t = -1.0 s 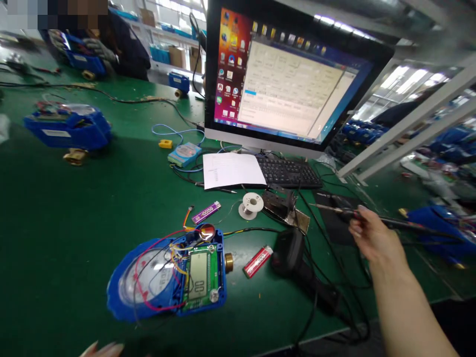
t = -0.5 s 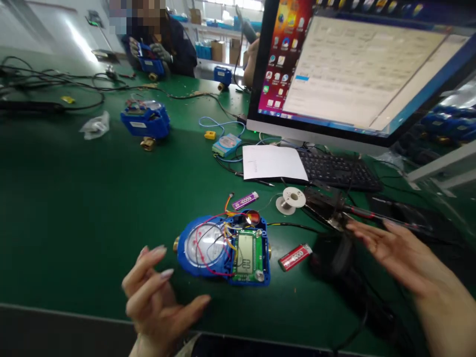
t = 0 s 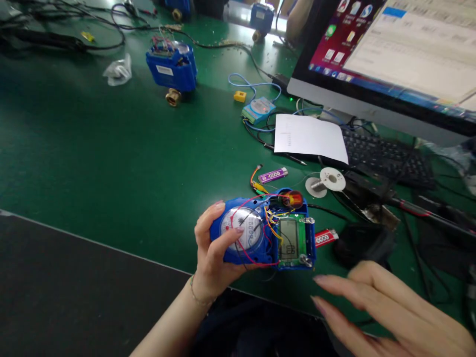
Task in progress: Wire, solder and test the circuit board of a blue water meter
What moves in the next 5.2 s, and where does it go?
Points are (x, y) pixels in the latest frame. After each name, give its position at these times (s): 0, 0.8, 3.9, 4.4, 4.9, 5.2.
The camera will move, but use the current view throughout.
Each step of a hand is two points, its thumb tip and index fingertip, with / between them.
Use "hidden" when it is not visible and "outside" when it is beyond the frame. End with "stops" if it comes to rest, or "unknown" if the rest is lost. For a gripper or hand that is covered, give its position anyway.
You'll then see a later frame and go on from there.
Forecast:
blue water meter with exposed circuit board: (264, 234) (264, 234) (225, 193) stops
right hand: (318, 293)/(309, 281) (298, 279)/(286, 273) unknown

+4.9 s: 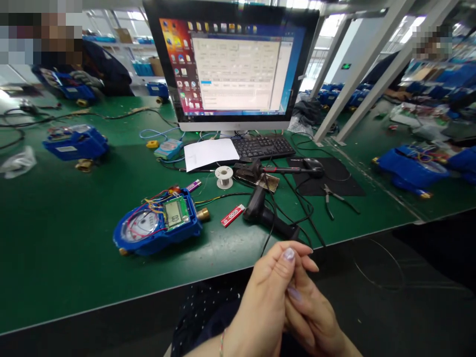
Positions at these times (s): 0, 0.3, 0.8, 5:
blue water meter with exposed circuit board: (159, 223) (159, 223) (159, 223) (173, 221)
left hand: (291, 248)/(307, 253) (289, 250)/(308, 259) (291, 250)/(307, 254) (138, 213)/(136, 201)
right hand: (291, 284)/(274, 251) (288, 286)/(263, 250) (286, 287)/(258, 254) unknown

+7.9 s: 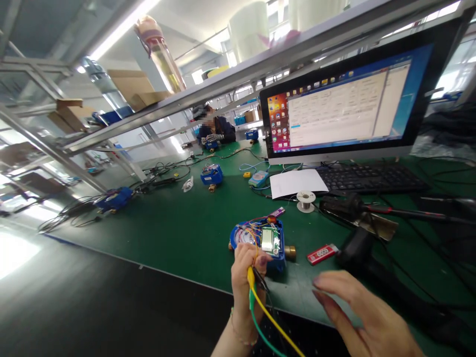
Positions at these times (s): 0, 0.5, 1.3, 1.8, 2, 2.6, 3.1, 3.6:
blue water meter with exposed circuit board: (260, 244) (260, 244) (260, 244) (260, 244) (260, 244) (260, 244) (262, 226) (262, 225)
yellow and green test leads with connector: (252, 283) (280, 285) (280, 277) (280, 309) (276, 303) (265, 288) (267, 286) (267, 284)
left hand: (264, 255)/(271, 265) (263, 262)/(264, 254) (266, 264)/(268, 262) (264, 276)/(270, 270) (263, 280)/(270, 275) (260, 265)/(262, 261) (265, 262)/(267, 257) (266, 260)/(266, 255)
right hand: (327, 301)/(314, 291) (270, 263)/(259, 250) (266, 248)/(258, 248) (272, 280)/(262, 281) (287, 293)/(264, 284) (285, 262)/(281, 253) (283, 265)/(277, 258) (283, 268)/(276, 259)

